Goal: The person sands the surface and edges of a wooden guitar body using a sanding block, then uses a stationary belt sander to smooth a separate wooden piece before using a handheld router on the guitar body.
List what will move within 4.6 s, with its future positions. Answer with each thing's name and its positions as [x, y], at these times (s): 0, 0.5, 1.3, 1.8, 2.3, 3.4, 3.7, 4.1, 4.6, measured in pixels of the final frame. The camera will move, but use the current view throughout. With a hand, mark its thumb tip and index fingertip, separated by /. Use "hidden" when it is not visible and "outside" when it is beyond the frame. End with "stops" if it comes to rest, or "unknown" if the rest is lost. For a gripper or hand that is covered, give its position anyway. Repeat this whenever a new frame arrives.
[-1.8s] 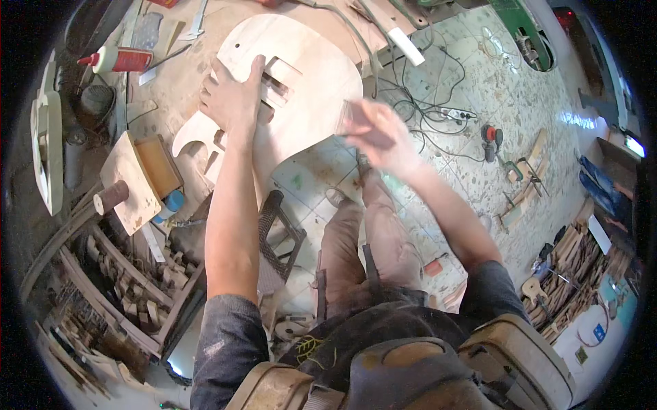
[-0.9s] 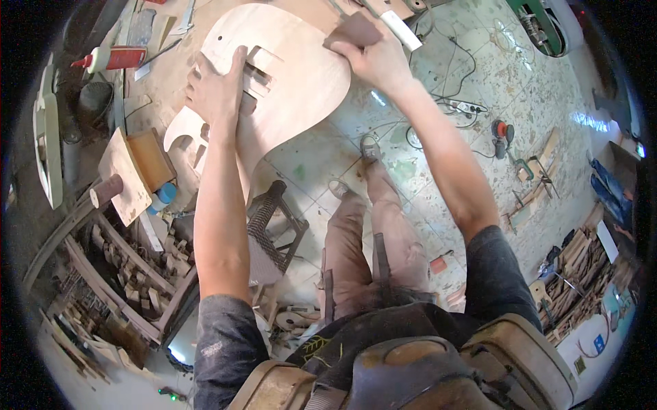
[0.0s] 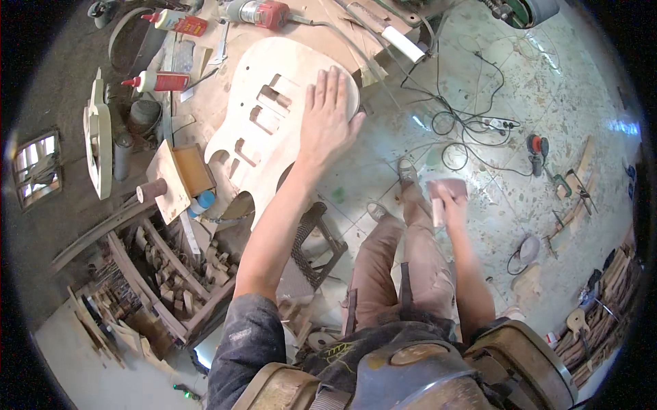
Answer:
wooden sanding block: [438, 205] [416, 184] [390, 178] [363, 181] [355, 189] [376, 172] [374, 185] [374, 160] [378, 145]
reddish-brown sandpaper piece: [449, 190] [413, 160] [392, 170] [377, 178] [362, 182] [377, 156] [384, 171] [371, 143] [377, 128]
left hand: [363, 113]/[339, 74] [416, 178]/[403, 143] [381, 184]/[367, 152] [368, 181]/[354, 154] [348, 190]/[348, 158] [352, 170]/[357, 142] [365, 172]/[356, 145] [376, 152]/[351, 129] [395, 171]/[361, 163]
right hand: [439, 188]/[438, 187] [428, 151]/[408, 153] [421, 152]/[380, 139] [352, 209]/[364, 145] [351, 222]/[360, 137] [387, 167]/[387, 141] [393, 198]/[377, 162] [385, 127]/[367, 126] [400, 111]/[370, 120]

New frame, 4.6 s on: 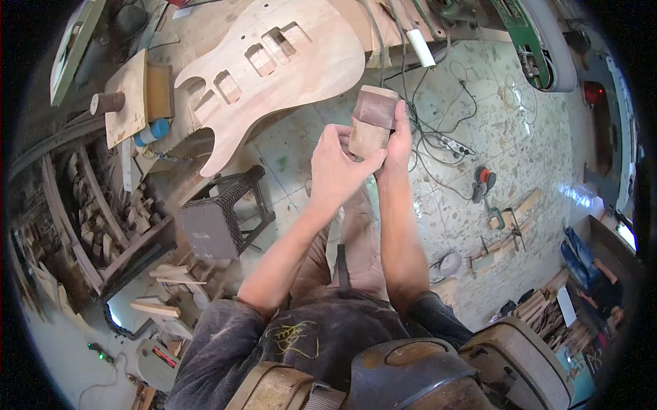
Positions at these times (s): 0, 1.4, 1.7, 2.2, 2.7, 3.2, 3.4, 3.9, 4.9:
wooden sanding block: [372, 124] [374, 129] [371, 125] [391, 116] [385, 88] [348, 60] [342, 13] [350, 0] [312, 91]
reddish-brown sandpaper piece: [376, 109] [376, 113] [373, 107] [393, 95] [399, 77] [363, 59] [355, 9] outside [324, 89]
left hand: [382, 152]/[348, 134] [351, 137]/[350, 132] [346, 137]/[343, 134] [365, 133]/[359, 122] [279, 67]/[276, 68] [269, 39]/[240, 15] [269, 33]/[246, 16] [277, 32]/[254, 13] [266, 36]/[243, 17]
right hand: [405, 103]/[371, 99] [403, 104]/[377, 99] [402, 98]/[377, 93] [422, 93]/[378, 79] [388, 68]/[383, 62] [351, 72]/[350, 47] [338, 19]/[346, 4] [351, 6]/outside [318, 101]/[309, 75]

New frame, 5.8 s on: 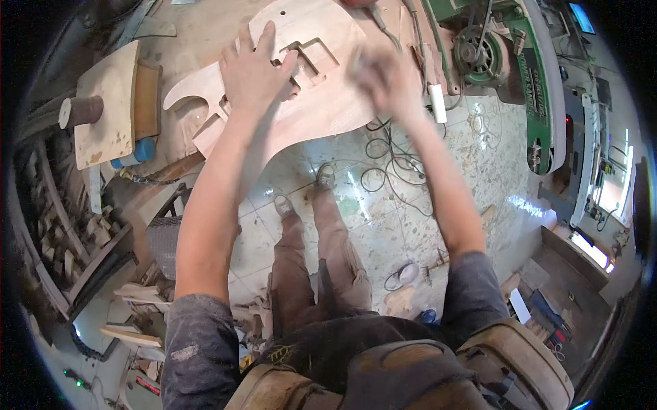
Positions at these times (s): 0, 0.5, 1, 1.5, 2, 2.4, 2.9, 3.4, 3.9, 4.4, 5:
wooden sanding block: [361, 68] [377, 42] [353, 113] [371, 83] [383, 65] [366, 90] [372, 102] [373, 105] [389, 83] [348, 130] [383, 48]
reddish-brown sandpaper piece: [374, 72] [391, 47] [367, 116] [384, 87] [396, 71] [381, 93] [386, 111] [387, 114] [404, 87] [360, 136] [395, 49]
left hand: [293, 54]/[272, 24] [297, 59]/[275, 28] [285, 59]/[263, 28] [295, 56]/[273, 23] [300, 58]/[280, 25] [287, 63]/[267, 31] [289, 60]/[269, 28] [288, 61]/[267, 28] [296, 62]/[276, 27] [285, 61]/[265, 29] [304, 60]/[285, 27]
right hand: [358, 78]/[368, 59] [376, 51]/[388, 40] [355, 127]/[367, 99] [376, 91]/[387, 75] [382, 76]/[398, 59] [367, 104]/[379, 88] [379, 105]/[389, 88] [374, 115]/[390, 98] [392, 90]/[410, 74] [357, 122]/[372, 102] [378, 56]/[389, 45]

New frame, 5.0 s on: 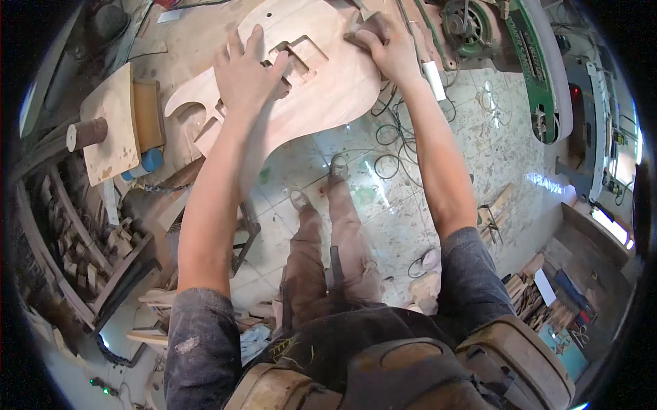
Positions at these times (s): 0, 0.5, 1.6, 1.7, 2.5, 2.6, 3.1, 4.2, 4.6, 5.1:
wooden sanding block: [360, 30] [326, 88] [400, 178] [394, 187] [463, 192] [465, 204] [407, 260] [501, 235] [506, 250] [525, 226]
reddish-brown sandpaper piece: [373, 29] [339, 90] [415, 167] [408, 171] [471, 176] [474, 188] [416, 236] [488, 223] [416, 185] hidden
left hand: [283, 56]/[258, 27] [270, 60]/[245, 32] [307, 113]/[312, 72] [303, 117]/[312, 76] [266, 117]/[290, 80] [267, 118]/[289, 81] [417, 255]/[427, 219] [505, 217]/[487, 215] [445, 168]/[423, 165] [436, 161]/[417, 161]
right hand: [356, 39]/[367, 26] [328, 103]/[329, 82] [405, 156]/[406, 150] [404, 170]/[401, 166] [492, 182]/[467, 161] [494, 194]/[469, 175] [445, 234]/[412, 227] [522, 224]/[505, 211] [523, 249]/[512, 233] [541, 225]/[532, 211]

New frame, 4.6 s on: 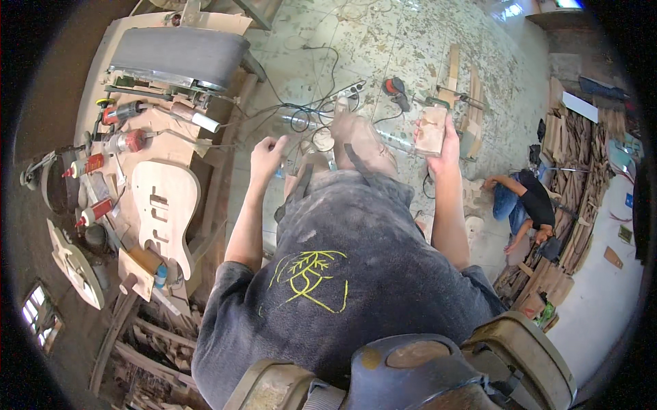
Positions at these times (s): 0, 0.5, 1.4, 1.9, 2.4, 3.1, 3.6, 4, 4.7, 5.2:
wooden sanding block: [431, 130] [419, 93] [435, 114] [451, 164] [448, 177] [417, 84] [230, 37] [169, 44] [170, 53] [171, 50]
reddish-brown sandpaper piece: [279, 168] hidden hidden hidden [265, 158] [264, 188] [298, 240] [299, 230] [288, 228] [298, 235]
left hand: [286, 138]/[278, 148] [279, 139]/[275, 148] [256, 170]/[258, 177] [262, 152]/[260, 161] [266, 134]/[263, 143] [258, 165]/[258, 175] [282, 229]/[288, 236] [282, 228]/[289, 231] [271, 222]/[278, 227] [280, 226]/[286, 230]
right hand: [450, 113]/[424, 110] [436, 74]/[412, 72] [456, 102]/[435, 93] [469, 159]/[458, 149] [468, 171]/[454, 160] [441, 76]/[416, 53] [221, 25]/[208, 9] [161, 56]/[154, 41] [164, 65]/[155, 48] [169, 62]/[160, 45]

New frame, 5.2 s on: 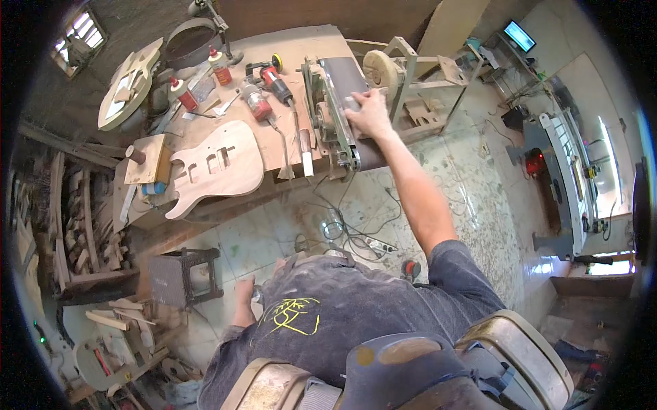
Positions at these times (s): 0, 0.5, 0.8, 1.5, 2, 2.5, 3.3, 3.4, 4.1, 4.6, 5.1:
wooden sanding block: [355, 107] [444, 151] [451, 174] [350, 95] [360, 95] [363, 93] [451, 165] [454, 192] [436, 255] [429, 256] [425, 267]
reddish-brown sandpaper piece: [257, 293] [262, 266] [273, 251] [260, 260] [251, 266] [254, 267] hidden hidden [400, 271] [398, 263] [380, 257]
left hand: [253, 274]/[252, 281] [262, 250]/[258, 255] [279, 233]/[273, 238] [256, 262]/[256, 268] [250, 249]/[247, 254] [251, 251]/[247, 259] [284, 230]/[277, 232] [313, 222]/[304, 224] [434, 250]/[417, 258] [416, 266]/[414, 260] [383, 270]/[384, 259]
right hand: [347, 111]/[354, 95] [463, 142]/[446, 114] [471, 167]/[458, 140] [341, 99]/[349, 84] [345, 103]/[354, 88] [349, 98]/[360, 86] [467, 159]/[450, 141] [472, 187]/[459, 166] [455, 252]/[445, 230] [447, 256]/[434, 233] [444, 268]/[433, 246]

